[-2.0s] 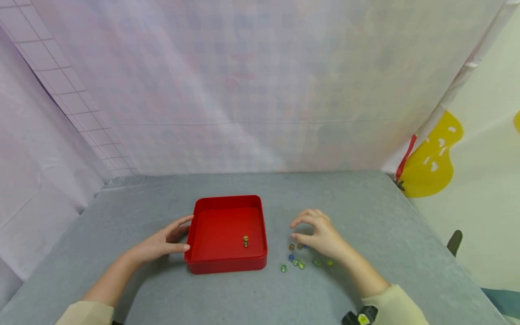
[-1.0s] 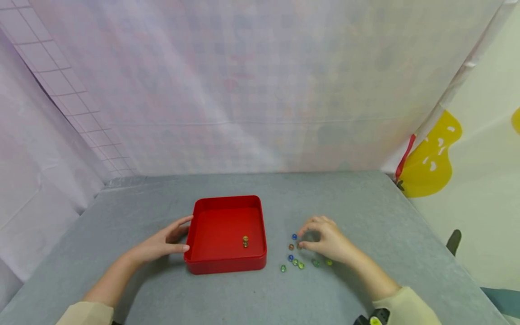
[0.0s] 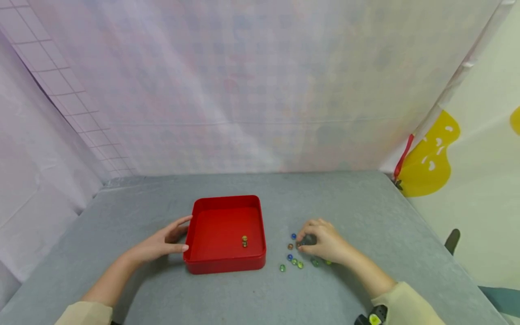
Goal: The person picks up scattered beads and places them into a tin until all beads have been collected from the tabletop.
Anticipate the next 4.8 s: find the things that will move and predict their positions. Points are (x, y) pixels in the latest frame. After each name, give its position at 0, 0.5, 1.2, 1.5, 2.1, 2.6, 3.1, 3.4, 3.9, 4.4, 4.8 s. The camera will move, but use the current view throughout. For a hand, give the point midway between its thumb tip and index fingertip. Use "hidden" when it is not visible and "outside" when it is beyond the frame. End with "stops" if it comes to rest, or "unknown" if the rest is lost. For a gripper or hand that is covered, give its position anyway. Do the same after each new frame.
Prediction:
dark green glass bead: (298, 246) (298, 246) (298, 244) (298, 243) (293, 239) (288, 236) (283, 235) (280, 234) (274, 234) (266, 232) (261, 232)
right hand: (304, 244) (304, 245) (304, 244) (304, 243) (299, 238) (295, 237) (290, 235) (287, 235) (280, 234) (274, 232) (269, 231)

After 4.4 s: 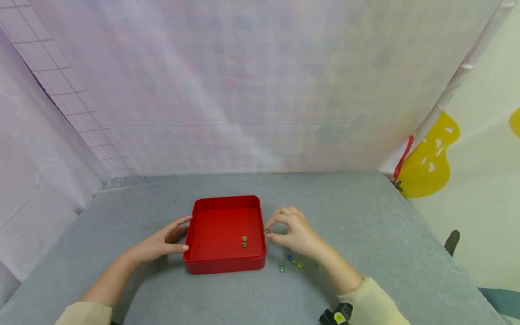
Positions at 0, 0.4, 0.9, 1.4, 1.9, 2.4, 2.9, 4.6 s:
dark green glass bead: (266, 232) (261, 232) (258, 235) (257, 236) (256, 236) (250, 251) stops
right hand: (274, 232) (269, 232) (265, 236) (263, 237) (262, 236) (262, 236) (263, 236) (283, 232)

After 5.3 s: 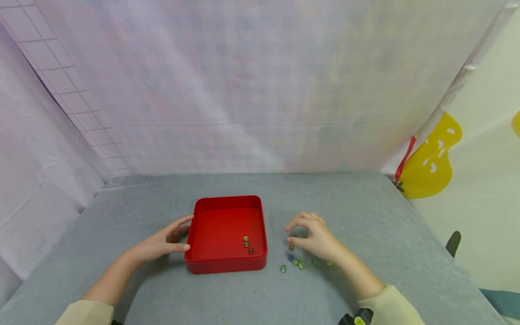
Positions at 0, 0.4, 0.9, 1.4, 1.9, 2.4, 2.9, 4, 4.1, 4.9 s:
orange glass bead: (292, 247) (292, 247) (292, 247) (292, 247) (291, 247) (291, 245) (291, 246) (289, 241) (288, 241) (285, 237)
right hand: (294, 234) (296, 237) (296, 240) (297, 243) (297, 244) (296, 244) (297, 246) (295, 242) (294, 242) (291, 237)

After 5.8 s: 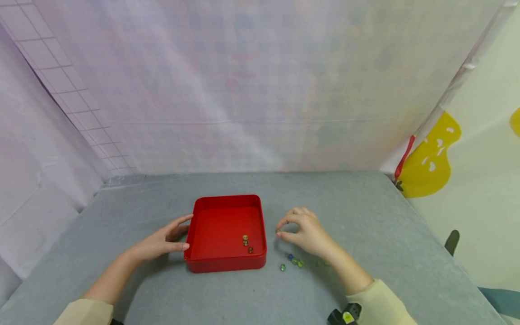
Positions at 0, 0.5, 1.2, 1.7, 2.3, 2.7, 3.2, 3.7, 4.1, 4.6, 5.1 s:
orange glass bead: (278, 231) (274, 229) (264, 229) (259, 232) (256, 233) (255, 234) (254, 247) stops
right hand: (283, 231) (279, 230) (270, 230) (265, 231) (263, 234) (262, 235) (262, 234) (264, 233) (265, 232) (269, 231) (274, 229)

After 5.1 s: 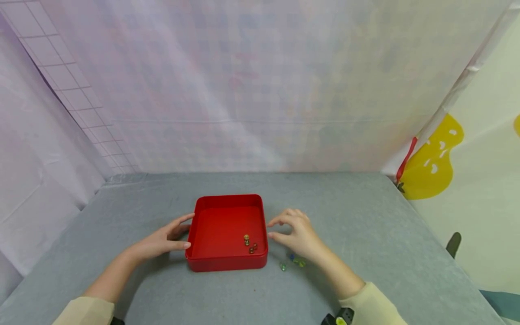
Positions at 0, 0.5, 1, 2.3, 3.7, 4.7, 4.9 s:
right hand: (275, 229) (282, 227) (290, 224) (299, 228) (302, 235) stops

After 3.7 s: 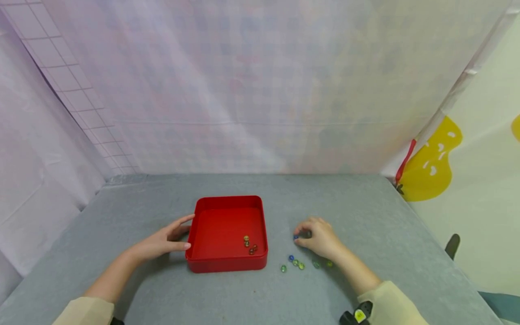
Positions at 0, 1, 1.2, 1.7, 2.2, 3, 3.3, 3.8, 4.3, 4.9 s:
blue glass bead: (296, 237) (295, 234) (294, 233) (292, 230) (288, 228) (280, 226) (276, 226) (270, 224) (261, 226) (255, 227)
right hand: (302, 236) (301, 234) (301, 233) (298, 230) (294, 228) (286, 226) (282, 226) (276, 224) (268, 226) (262, 228)

